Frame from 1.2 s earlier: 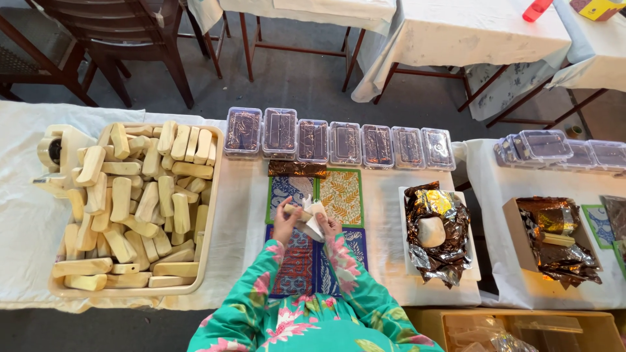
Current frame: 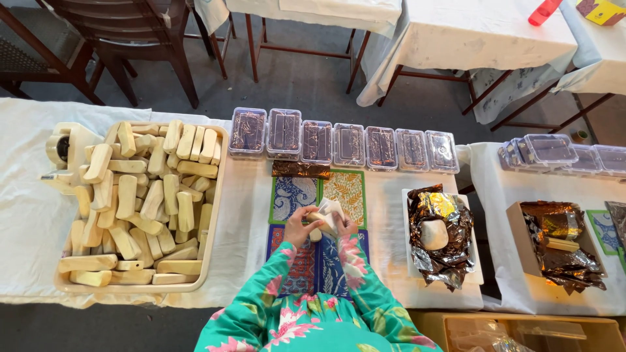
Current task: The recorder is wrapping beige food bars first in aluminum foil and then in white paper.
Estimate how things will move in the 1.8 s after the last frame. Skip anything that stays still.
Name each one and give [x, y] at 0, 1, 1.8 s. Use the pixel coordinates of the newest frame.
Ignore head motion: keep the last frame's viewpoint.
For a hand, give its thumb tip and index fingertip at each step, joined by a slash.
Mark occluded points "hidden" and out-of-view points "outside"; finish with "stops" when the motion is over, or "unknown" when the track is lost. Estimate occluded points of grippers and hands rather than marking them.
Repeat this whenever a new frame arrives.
left hand: [323, 221]/[316, 206] [326, 227]/[313, 218] [318, 215]/[305, 191]
right hand: [337, 212]/[334, 212] [342, 204]/[341, 199] [338, 209]/[334, 209]

